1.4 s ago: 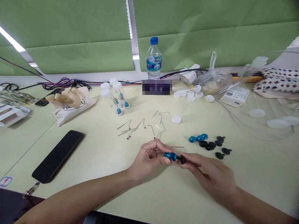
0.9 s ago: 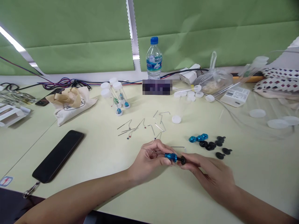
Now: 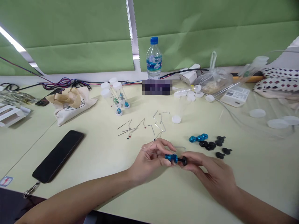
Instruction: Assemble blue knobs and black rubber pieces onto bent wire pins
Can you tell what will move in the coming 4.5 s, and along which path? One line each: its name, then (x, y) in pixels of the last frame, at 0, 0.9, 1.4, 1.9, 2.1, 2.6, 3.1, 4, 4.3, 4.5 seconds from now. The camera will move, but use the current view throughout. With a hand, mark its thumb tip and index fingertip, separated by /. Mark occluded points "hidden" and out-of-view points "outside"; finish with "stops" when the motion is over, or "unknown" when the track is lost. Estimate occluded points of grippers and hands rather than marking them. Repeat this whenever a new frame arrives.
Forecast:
left hand: (149, 164)/(146, 159) (150, 166)/(146, 160) (150, 167)/(146, 161) (150, 167)/(145, 160) (150, 166)/(146, 160) (150, 166)/(146, 160) (150, 167)/(146, 160) (149, 162)/(146, 157) (148, 158)/(144, 154) (148, 160)/(145, 155)

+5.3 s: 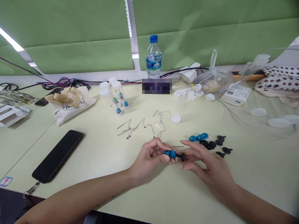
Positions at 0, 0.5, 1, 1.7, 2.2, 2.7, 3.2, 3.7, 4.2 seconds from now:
blue knob with metal pin and black cap: (172, 154) (173, 155) (173, 156) (171, 154) (171, 154) (172, 155) (170, 151) (172, 155) (179, 169)
left hand: (148, 157)/(144, 154) (148, 159)/(144, 155) (149, 160)/(145, 156) (149, 158)/(143, 154) (148, 156)/(142, 153) (149, 158)/(143, 154) (147, 153)/(142, 152) (149, 159)/(144, 154) (152, 173)/(151, 167)
right hand: (159, 162)/(155, 147) (162, 160)/(157, 156) (160, 160)/(154, 158) (159, 159)/(152, 156) (159, 160)/(151, 152) (160, 160)/(152, 157) (158, 161)/(154, 151) (159, 161)/(153, 157) (174, 151)/(150, 154)

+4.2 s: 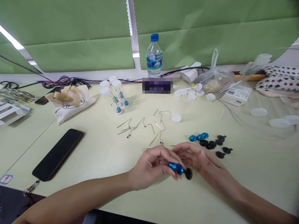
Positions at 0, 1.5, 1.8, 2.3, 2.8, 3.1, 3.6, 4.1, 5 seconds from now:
blue knob with metal pin and black cap: (178, 169) (180, 174) (176, 164) (173, 160) (173, 161) (173, 160) (172, 158) stops
left hand: (152, 172)/(151, 167) (152, 179)/(155, 173) (151, 172)/(147, 164) (150, 167)/(146, 161) (150, 168)/(147, 162) (152, 167)/(147, 161) (150, 166)/(145, 159) (150, 164)/(145, 158) (148, 163)/(144, 156)
right hand: (174, 151)/(150, 153) (188, 153)/(149, 163) (184, 155)/(154, 155) (158, 167)/(156, 160) (159, 165)/(154, 162) (159, 162)/(152, 161) (157, 163)/(154, 159) (158, 160)/(151, 157) (158, 162)/(152, 157)

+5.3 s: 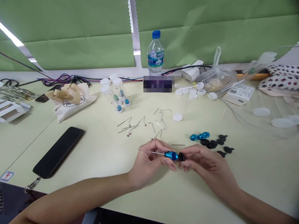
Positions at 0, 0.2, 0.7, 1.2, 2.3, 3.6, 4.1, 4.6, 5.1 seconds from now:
left hand: (151, 162)/(145, 155) (150, 164)/(146, 157) (151, 162)/(144, 156) (150, 160)/(144, 155) (150, 160)/(144, 155) (149, 158)/(143, 154) (147, 152)/(143, 151) stops
right hand: (158, 161)/(155, 157) (158, 160)/(154, 159) (158, 160)/(154, 157) (157, 160)/(151, 153) (170, 154)/(153, 150) (173, 153)/(156, 151) (175, 152)/(155, 147) stops

